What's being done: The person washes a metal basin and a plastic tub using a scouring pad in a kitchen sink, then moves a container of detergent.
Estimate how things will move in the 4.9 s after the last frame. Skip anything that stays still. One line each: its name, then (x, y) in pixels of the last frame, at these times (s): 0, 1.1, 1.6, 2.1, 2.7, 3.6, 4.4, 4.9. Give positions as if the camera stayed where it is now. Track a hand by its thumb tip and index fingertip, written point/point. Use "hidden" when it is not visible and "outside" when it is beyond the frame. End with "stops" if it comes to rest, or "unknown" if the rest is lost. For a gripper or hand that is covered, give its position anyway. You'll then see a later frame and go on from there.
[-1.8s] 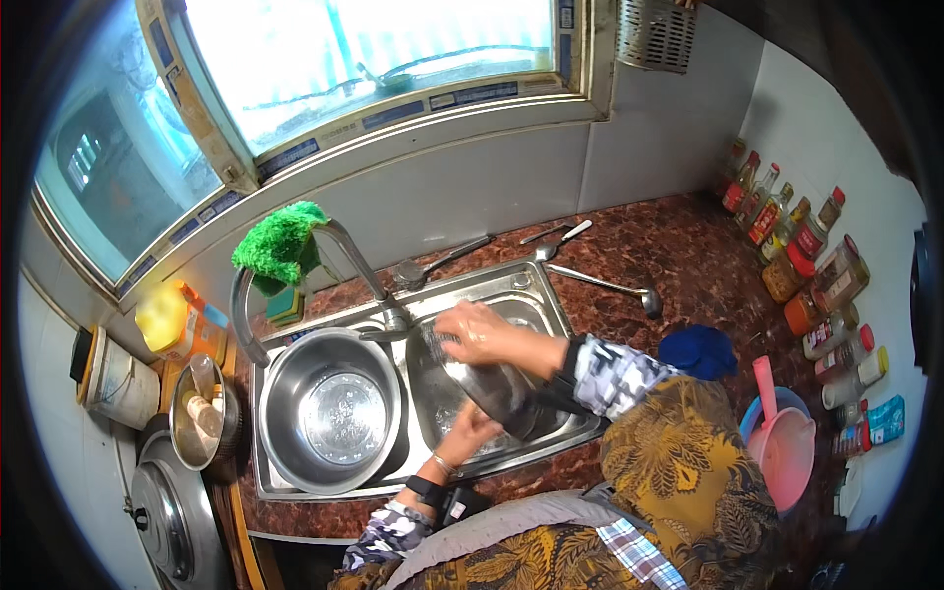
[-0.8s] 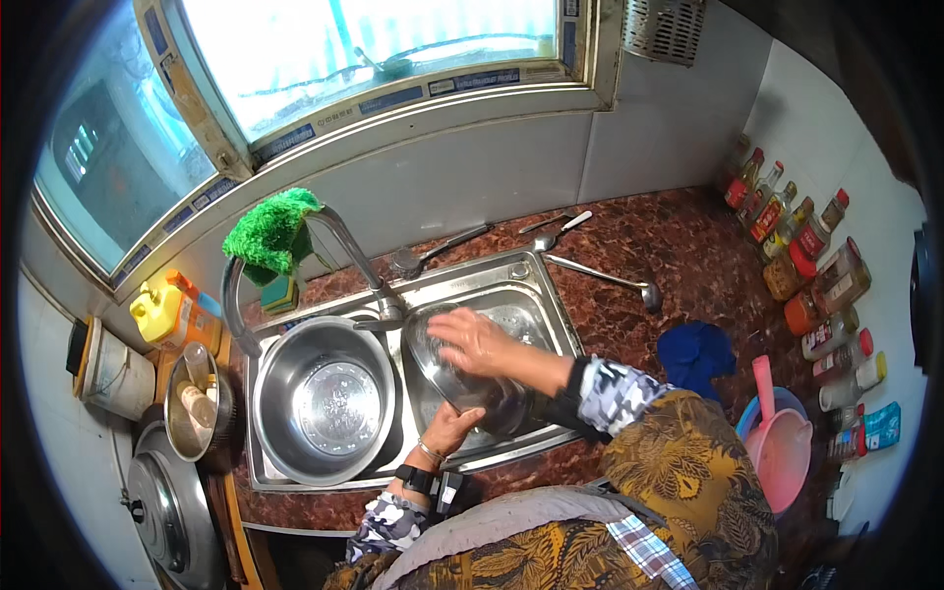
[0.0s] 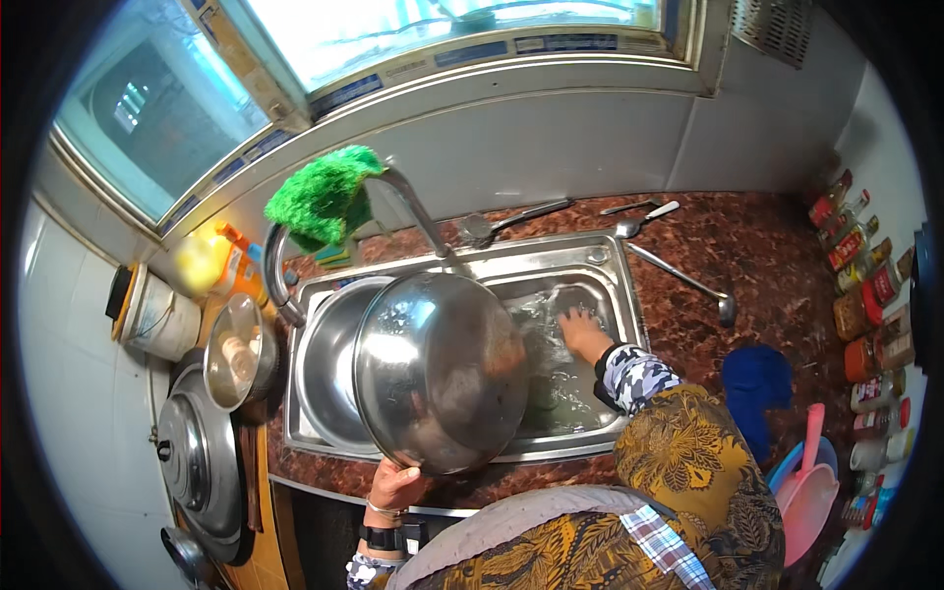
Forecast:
stainless steel basin: (441, 372) (461, 365) (460, 360) (467, 359) (462, 365) (464, 363) (335, 407) (357, 351)
steel wool scouring pad: hidden hidden hidden (492, 268) (475, 256) hidden (616, 356) (629, 384)
left hand: (416, 465)/(423, 443) (375, 395)/(407, 381) (375, 388)/(407, 376) (379, 383)/(410, 367) (384, 383)/(419, 371) (369, 381)/(404, 369) (265, 415)/(276, 405) (371, 368)/(358, 365)
right hand: (572, 330)/(569, 324) (497, 359)/(493, 333) (452, 360)/(447, 340) (482, 290)/(478, 275) (470, 254)/(477, 257) (566, 395)/(542, 383) (620, 371)/(617, 346) (623, 393)/(624, 369)

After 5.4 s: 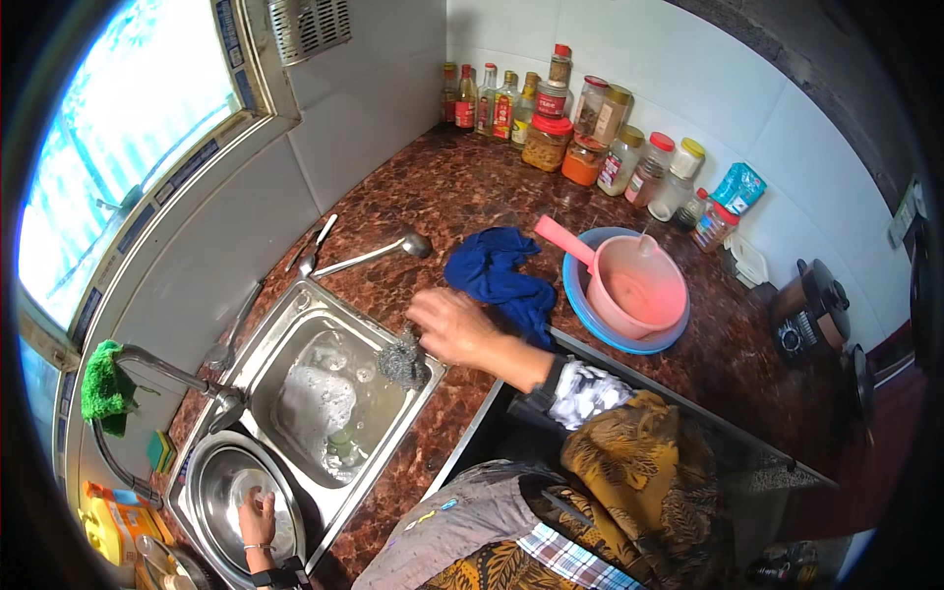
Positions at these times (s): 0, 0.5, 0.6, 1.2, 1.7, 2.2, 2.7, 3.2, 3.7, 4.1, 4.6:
pink plastic water scoop: (634, 285) (642, 284) (652, 273) (727, 333) (708, 319) stops
translucent pale blue plastic tub: (621, 291) (621, 291) (621, 291) (621, 291) (625, 280) (555, 198) (305, 395) (266, 445) (285, 413) (299, 415) (289, 410)
small green cup: (341, 441) hidden hidden hidden hidden hidden hidden hidden hidden (402, 404) (349, 378)
left hand: (271, 497)/(263, 492) (285, 466)/(280, 461) (287, 464)/(282, 459) (305, 459)/(301, 453) (311, 474)/(308, 469) (328, 463)/(326, 448) (300, 466)/(298, 454) (283, 499)/(256, 496) (290, 466)/(261, 464) (302, 472)/(277, 461) (302, 480)/(262, 461)
right hand: (428, 338)/(416, 313) (626, 282)/(633, 283) (648, 264)/(655, 267) (706, 305)/(718, 305) (693, 283)/(703, 284) (648, 208)/(648, 206) (337, 351)/(338, 339) (299, 384)/(304, 385) (372, 388)/(364, 393) (410, 404)/(403, 391) (373, 374)/(361, 369)

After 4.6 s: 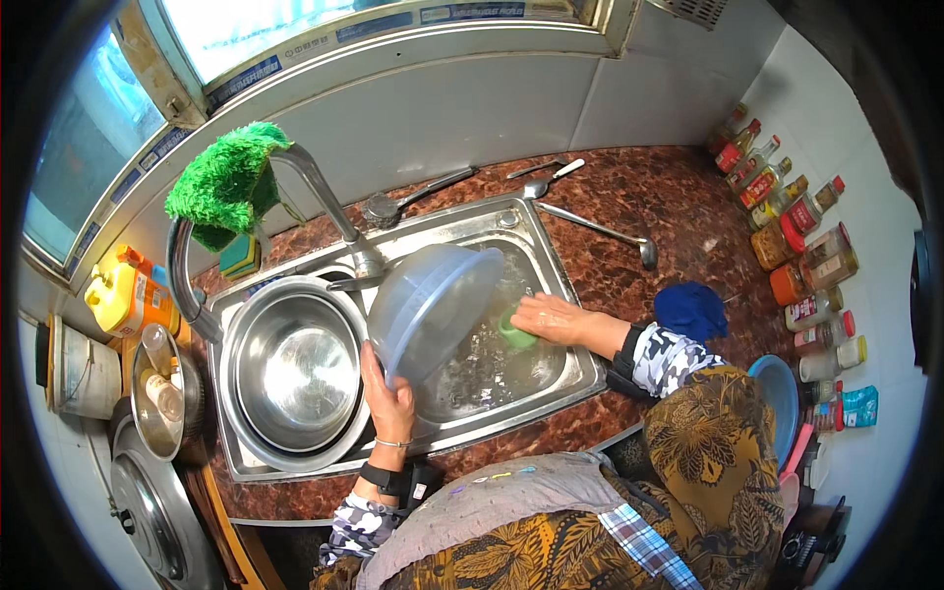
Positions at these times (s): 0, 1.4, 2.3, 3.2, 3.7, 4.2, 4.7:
translucent pale blue plastic tub: (434, 314) (417, 326) (479, 331) (469, 331) stops
small green cup: (518, 327) (631, 247) stops
metal colander with jars: (164, 394) (164, 394) (164, 394) (164, 394) (164, 394) (169, 388) (139, 466)
left hand: (394, 386)/(367, 344) (382, 406)/(348, 373) (450, 382)/(449, 372) (452, 364)/(425, 354) (297, 403)/(302, 393) (195, 407)/(199, 399) (187, 494)/(186, 481)
right hand: (534, 335)/(527, 324) (536, 381)/(526, 374) (453, 359)/(435, 340) (507, 318)/(498, 297) (530, 294)/(526, 274) (557, 327)/(561, 302) (530, 271)/(536, 248)

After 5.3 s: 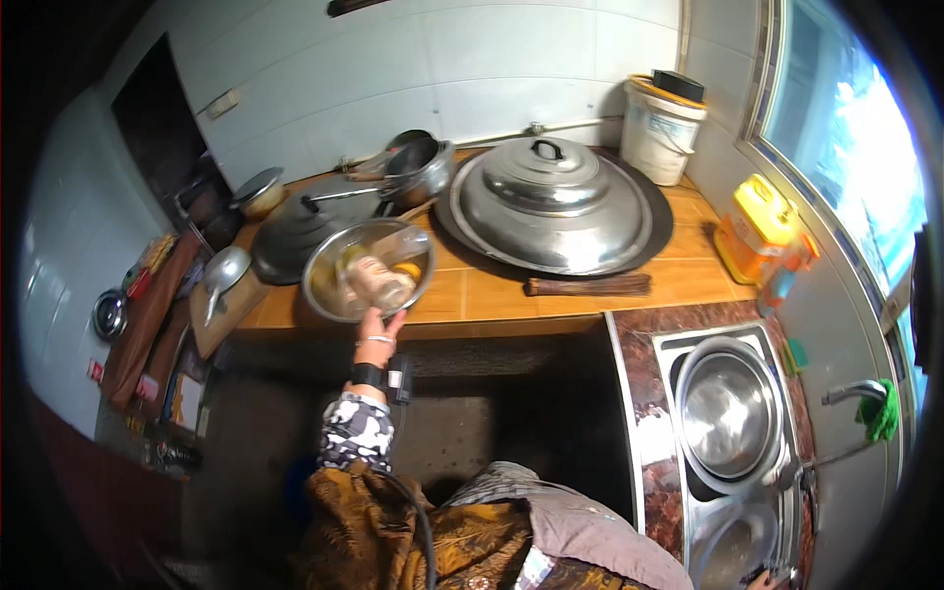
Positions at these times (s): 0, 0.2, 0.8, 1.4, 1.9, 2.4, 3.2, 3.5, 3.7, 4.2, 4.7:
steel wool scouring pad: (767, 577) (771, 573) outside (746, 558) (761, 483) (759, 276) (756, 314) (755, 524) (723, 580) (717, 587) (681, 567)
metal colander with jars: (369, 271) (359, 277) (338, 287) (338, 287) (338, 287) hidden hidden hidden hidden hidden hidden
yellow and orange detergent jug: (757, 229) (757, 229) (757, 229) (752, 243) (722, 243) (713, 243) stops
left hand: (378, 306)/(384, 302) (360, 302)/(379, 306) (721, 220)/(729, 213) (762, 206)/(768, 211) (734, 213)/(752, 218) (768, 197)/(772, 195) (758, 203)/(757, 208) (750, 309)/(762, 305) (708, 488)/(708, 480) (699, 531)/(688, 527) (706, 533)/(720, 522)
right hand: (768, 571)/(776, 575) (772, 572)/(779, 579) outside outside (753, 488)/(766, 483) (769, 278)/(763, 267) (759, 314)/(764, 301) (761, 532)/(767, 519) (729, 588)/(736, 577) outside/(733, 581) (683, 573)/(693, 561)

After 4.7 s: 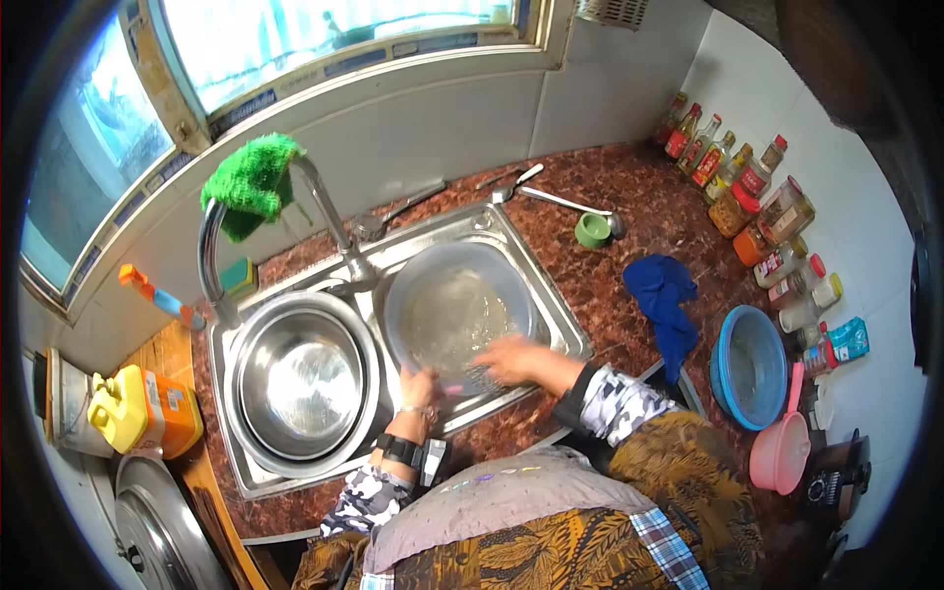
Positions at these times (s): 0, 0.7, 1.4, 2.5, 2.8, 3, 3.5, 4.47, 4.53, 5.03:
steel wool scouring pad: (481, 378) (513, 326) (456, 362) (459, 342) (455, 348) (453, 352) (447, 361) (441, 363) (440, 364) (486, 324)
translucent pale blue plastic tub: (459, 317) (446, 303) (443, 298) (459, 306) (437, 321) (446, 311) (452, 290) (440, 293) stops
left hand: (436, 370)/(423, 347) (429, 362)/(421, 349) (438, 351)/(441, 355) (416, 362)/(419, 359) (383, 370)/(382, 363) (422, 370)/(426, 366) (435, 370)/(429, 355) (410, 364)/(405, 352) (413, 361)/(411, 356) (411, 364)/(410, 360)
right hand: (489, 374)/(473, 362) (528, 333)/(504, 328) (469, 363)/(459, 354) (449, 361)/(452, 358) (495, 350)/(475, 333) (472, 358)/(457, 337) (460, 362)/(458, 357) (470, 349)/(466, 346) (459, 356)/(455, 352) (475, 350)/(473, 348)

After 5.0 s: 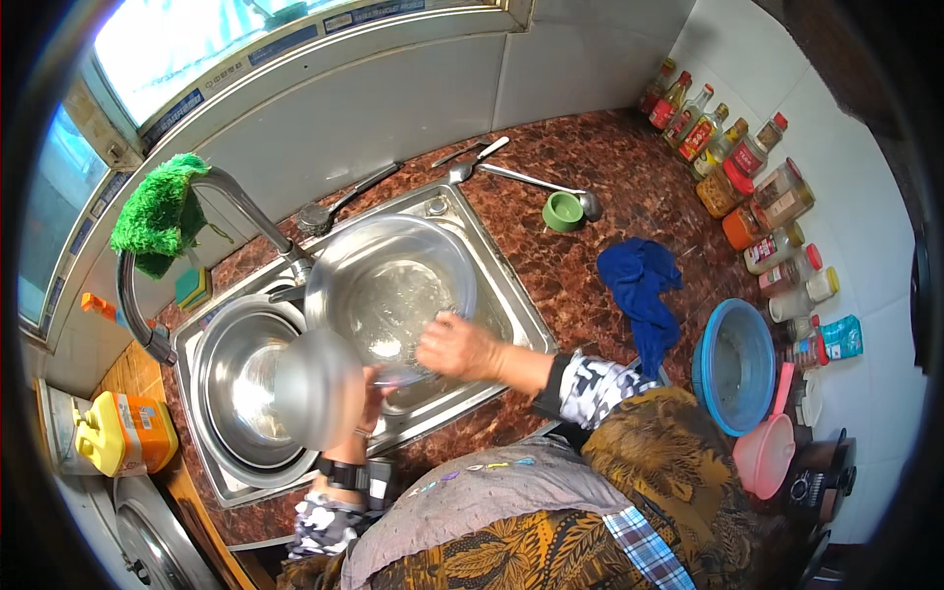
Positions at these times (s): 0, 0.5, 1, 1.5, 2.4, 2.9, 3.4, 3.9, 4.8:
steel wool scouring pad: (448, 322) (494, 281) (421, 395) hidden hidden (486, 251) (438, 403) (460, 404) (464, 283)
translucent pale blue plastic tub: (391, 299) (381, 324) (418, 330) (428, 334) (432, 332) (448, 326) (442, 318) (437, 325) (456, 325)
left hand: (369, 366)/(368, 361) (353, 387)/(344, 372) (385, 391)/(376, 368) (393, 390)/(381, 363) (391, 383)/(374, 341) (402, 368)/(385, 328) (399, 372)/(377, 337) (402, 376)/(382, 342) (409, 374)/(395, 334)
right hand: (435, 352)/(433, 350) (518, 279)/(496, 263) (434, 388)/(420, 372) (453, 362)/(441, 362) (449, 292)/(443, 287) (488, 287)/(480, 281) (446, 400)/(433, 378) (463, 403)/(453, 384) (467, 307)/(461, 303)

